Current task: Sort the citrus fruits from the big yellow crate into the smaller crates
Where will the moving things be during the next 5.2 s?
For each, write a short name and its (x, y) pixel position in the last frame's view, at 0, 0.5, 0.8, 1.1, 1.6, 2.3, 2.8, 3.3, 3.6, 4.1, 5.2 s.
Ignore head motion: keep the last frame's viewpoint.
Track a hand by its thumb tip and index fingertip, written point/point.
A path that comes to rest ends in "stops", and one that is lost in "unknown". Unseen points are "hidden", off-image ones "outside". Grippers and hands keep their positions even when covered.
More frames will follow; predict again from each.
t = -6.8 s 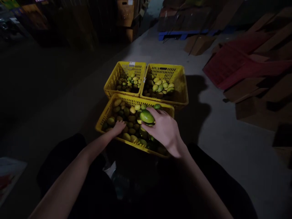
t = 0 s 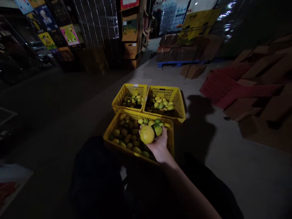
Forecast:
dark green citrus fruit: (157, 130) (158, 134) (154, 130) (158, 120) (147, 118) (146, 119) (139, 118) (133, 116) (130, 116) (133, 118) (130, 118)
plump yellow lemon: (147, 134) (148, 139) (145, 139) (138, 131) (134, 117) (130, 116) (132, 130) (130, 129) (144, 121) (147, 119) (145, 121)
right hand: (161, 125)/(152, 122) (161, 128)/(152, 126) (156, 124)/(147, 127) (152, 117)/(157, 117) (142, 122)/(149, 113) (147, 118)/(146, 113) (131, 131)/(134, 121) (127, 135)/(131, 120) (141, 124)/(144, 113) (142, 123)/(147, 112) (151, 118)/(147, 116)

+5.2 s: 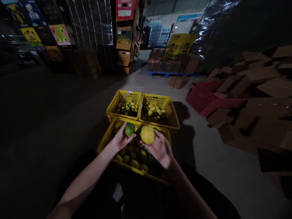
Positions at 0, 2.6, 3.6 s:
left hand: (127, 123)/(133, 127) (115, 128)/(116, 126) (112, 125)/(115, 125)

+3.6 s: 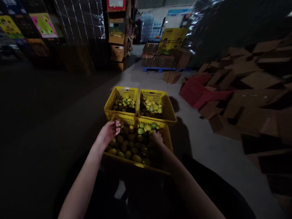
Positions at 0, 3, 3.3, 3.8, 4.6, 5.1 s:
long bumpy yellow lemon: hidden (133, 132) (140, 137) (141, 139) (135, 135) (133, 132)
smooth oval yellow lemon: hidden (165, 133) (156, 137) (160, 143) (150, 138) (150, 133)
left hand: (115, 123)/(117, 122) (132, 127)/(130, 127) (137, 132)/(143, 134) (145, 143)/(142, 129) (130, 125)/(138, 128) (128, 127)/(135, 127)
right hand: (151, 138)/(153, 132) (165, 126)/(165, 126) (160, 128)/(155, 128) (167, 139)/(157, 134) (150, 128)/(145, 129) (154, 128)/(150, 127)

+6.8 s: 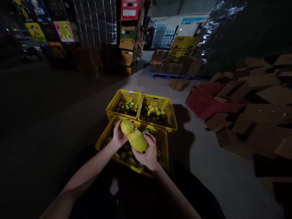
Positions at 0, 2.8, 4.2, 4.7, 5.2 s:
long bumpy yellow lemon: (137, 141) (141, 141) (152, 143) (139, 157) hidden
smooth oval yellow lemon: (127, 127) (127, 133) (131, 139) hidden hidden
left hand: (123, 120)/(130, 121) (124, 124)/(127, 126) (131, 135)/(134, 136) (132, 139)/(134, 139) (127, 139)/(128, 139)
right hand: (134, 145)/(142, 134) (147, 130)/(141, 133) (156, 134)/(148, 133) (140, 146)/(138, 148) unknown

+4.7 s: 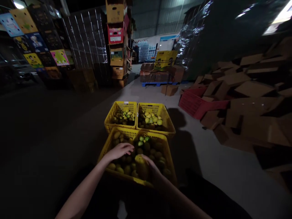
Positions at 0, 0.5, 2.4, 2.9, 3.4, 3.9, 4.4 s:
large yellow-green lemon: hidden hidden (140, 142) (142, 140) (145, 137) (135, 134) (136, 134)
left hand: (133, 148)/(134, 149) (128, 149)/(129, 150) (131, 165)/(129, 163) (144, 168)/(139, 168) unknown

